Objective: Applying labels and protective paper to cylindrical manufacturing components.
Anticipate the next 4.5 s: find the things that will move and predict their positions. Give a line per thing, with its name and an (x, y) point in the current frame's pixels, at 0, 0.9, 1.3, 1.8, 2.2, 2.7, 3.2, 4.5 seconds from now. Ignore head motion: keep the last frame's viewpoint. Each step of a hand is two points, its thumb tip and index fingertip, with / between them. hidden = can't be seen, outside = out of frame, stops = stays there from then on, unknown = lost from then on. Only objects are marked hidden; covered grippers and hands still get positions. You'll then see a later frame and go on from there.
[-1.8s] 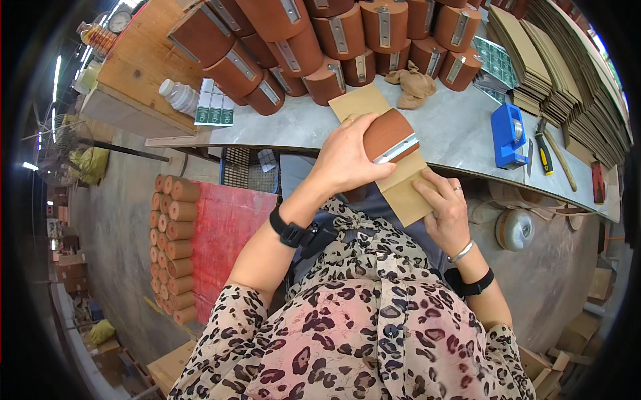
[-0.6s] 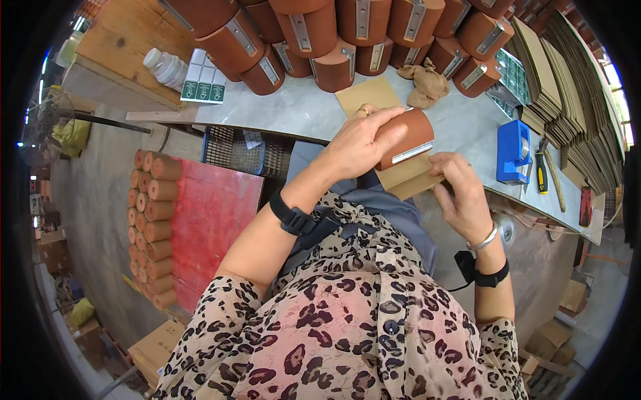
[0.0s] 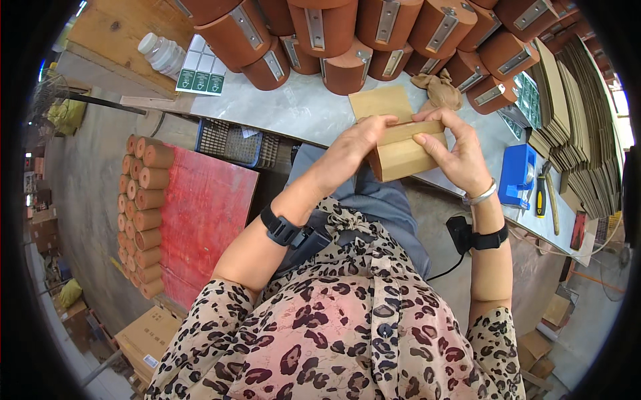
terracotta cylinder with metal strips: (377, 160) hidden hidden (368, 117) (391, 131) (406, 131) (396, 126) (484, 163)
brown cardboard wrapping strip: (406, 150) (398, 165) (391, 157) (396, 127) (399, 149) (398, 155) (378, 147) (479, 168)
left hand: (381, 122)/(397, 120) (392, 143)/(397, 151) (394, 138)/(392, 146) (360, 150)/(363, 148) (400, 156)/(394, 130) (408, 173)/(392, 107) (397, 159)/(382, 105) (487, 190)/(483, 147)
right hand: (418, 138)/(424, 124) (426, 142)/(426, 133) (390, 202)/(399, 153) (373, 136)/(390, 106) (398, 130)/(389, 118) (403, 155)/(411, 117) (376, 153)/(400, 111) (477, 199)/(508, 174)

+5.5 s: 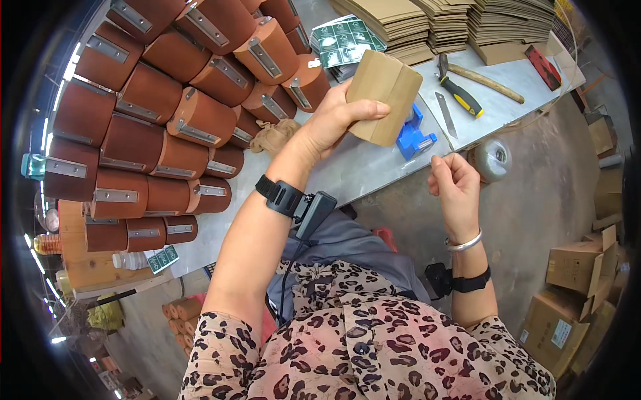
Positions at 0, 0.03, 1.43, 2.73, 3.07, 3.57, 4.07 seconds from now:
terracotta cylinder with metal strips: (384, 98) (384, 97) (329, 171) (264, 358) (262, 357) (276, 385) (277, 391)
brown cardboard wrapping strip: (384, 98) (384, 97) (329, 170) (270, 356) (270, 358) (281, 384) (277, 386)
left hand: (387, 108)/(389, 88) (387, 108)/(388, 88) (305, 219)/(318, 153) (258, 372)/(255, 359) (252, 365)/(264, 358) (270, 391)/(281, 387) (274, 397)/(280, 395)
right hand: (436, 154)/(435, 172) (434, 155)/(435, 174) (326, 192)/(362, 181) (266, 194)/(258, 181) (268, 178)/(264, 168) (260, 194)/(255, 179) (242, 224)/(241, 208)

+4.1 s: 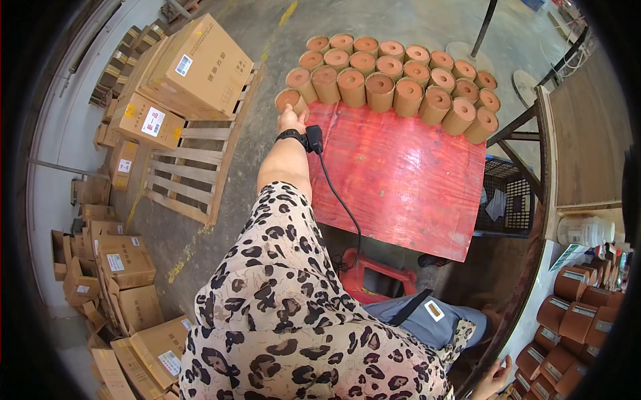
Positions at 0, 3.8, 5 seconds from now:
terracotta cylinder with metal strips: (290, 103) (333, 144) (333, 144)
brown cardboard wrapping strip: (296, 108) (335, 151) (335, 151)
crumpled tan rag: (500, 393) (500, 393) (472, 395)
left hand: (287, 103)/(285, 109) (502, 398)/(519, 397) (512, 375)/(554, 351)
right hand: (501, 355)/(506, 356) outside (462, 392)/(470, 396)

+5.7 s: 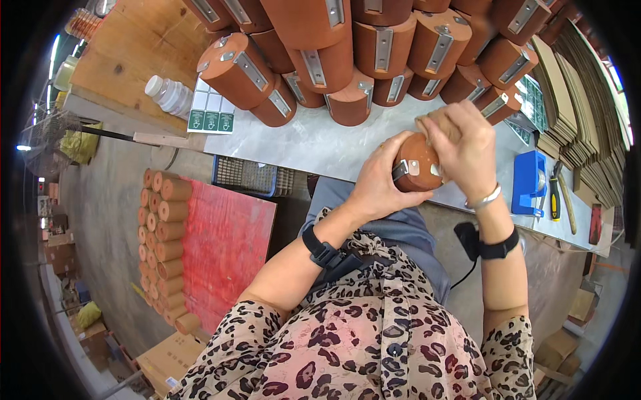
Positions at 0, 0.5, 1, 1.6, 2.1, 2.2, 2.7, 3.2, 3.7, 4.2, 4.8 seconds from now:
terracotta cylinder with metal strips: (417, 163) (422, 161) (426, 160) (427, 159) (437, 159) (437, 159) (435, 158) (430, 159) stops
crumpled tan rag: (433, 128) (488, 167) (457, 187) (449, 198) (469, 147) (474, 153) stops
black and yellow screwdriver: (555, 200) (555, 200) (555, 200) (555, 200) (555, 200) (555, 200) (558, 199) (514, 155) (488, 141) (479, 125) (461, 116)
left hand: (427, 196)/(410, 135) (427, 191)/(412, 128) (420, 191)/(418, 143) (419, 187)/(422, 141) (422, 185)/(439, 136) (423, 186)/(439, 136) (433, 189)/(440, 136) (437, 189)/(418, 128) stops
right hand: (425, 127)/(435, 122) (475, 161)/(473, 138) (457, 183)/(435, 131) (450, 198)/(448, 132) (464, 162)/(483, 134) (487, 175)/(505, 153) (558, 203)/(559, 205) (527, 167)/(533, 143) (499, 150)/(504, 127) (494, 129)/(495, 104) (467, 120)/(479, 96)

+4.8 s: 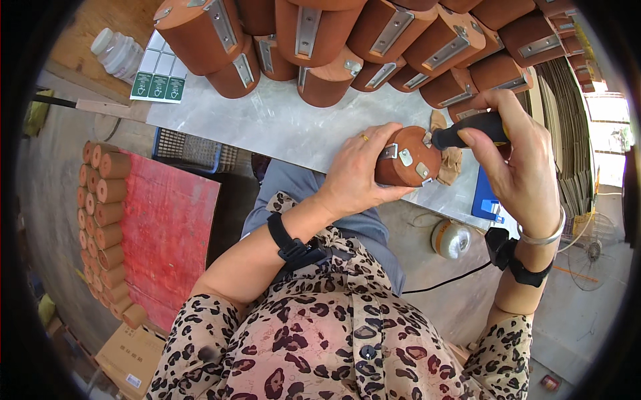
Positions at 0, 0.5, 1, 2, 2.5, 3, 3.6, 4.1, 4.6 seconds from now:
terracotta cylinder with metal strips: (408, 158) (408, 155) (402, 155) (404, 149) (396, 147) (397, 145) (394, 141) (395, 146) (399, 119)
crumpled tan rag: (448, 160) (448, 160) (448, 160) (448, 160) (448, 160) (447, 145) (426, 202) (454, 155) (362, 244)
black and yellow screwdriver: (473, 131) (476, 132) (475, 152) (515, 215) (510, 217) stops
left hand: (408, 188)/(401, 123) (406, 186)/(400, 122) (403, 186)/(396, 122) (393, 180)/(416, 124) (399, 184)/(397, 109) (398, 180)/(393, 118) (394, 172)/(384, 112) (388, 109)/(407, 117) (363, 72)/(404, 97)
right hand: (467, 131)/(485, 111) (471, 135)/(485, 114) (477, 162)/(480, 142) (516, 217)/(518, 211) (515, 218)/(521, 214) (442, 153)/(452, 140) (435, 214)/(439, 202) (445, 159)/(452, 145) (370, 247)/(378, 240)

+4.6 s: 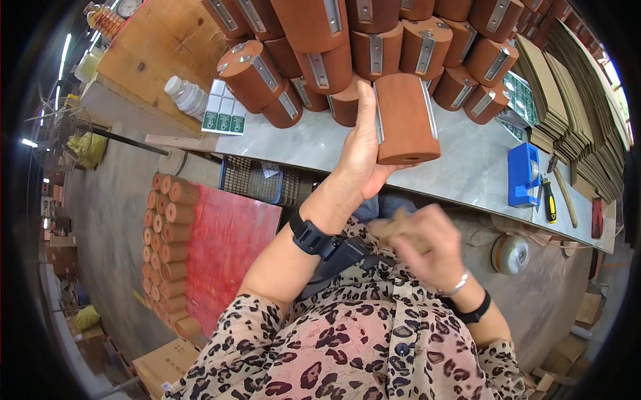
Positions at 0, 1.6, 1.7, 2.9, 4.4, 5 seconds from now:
terracotta cylinder with metal strips: (406, 119) (400, 169) (399, 169) (396, 170) (397, 168) (401, 157)
crumpled tan rag: (393, 228) (458, 156) (458, 157) (424, 173) (474, 137) (474, 146)
left hand: (363, 88)/(410, 103) (370, 140)/(413, 146) (369, 140)/(410, 145) (374, 144)/(408, 151) (364, 137)/(414, 148) (362, 135)/(395, 128)
right hand: (402, 233)/(405, 222) (456, 167)/(467, 158) (455, 169)/(467, 159) (409, 171)/(423, 167) (470, 160)/(483, 143) (410, 181)/(427, 153)

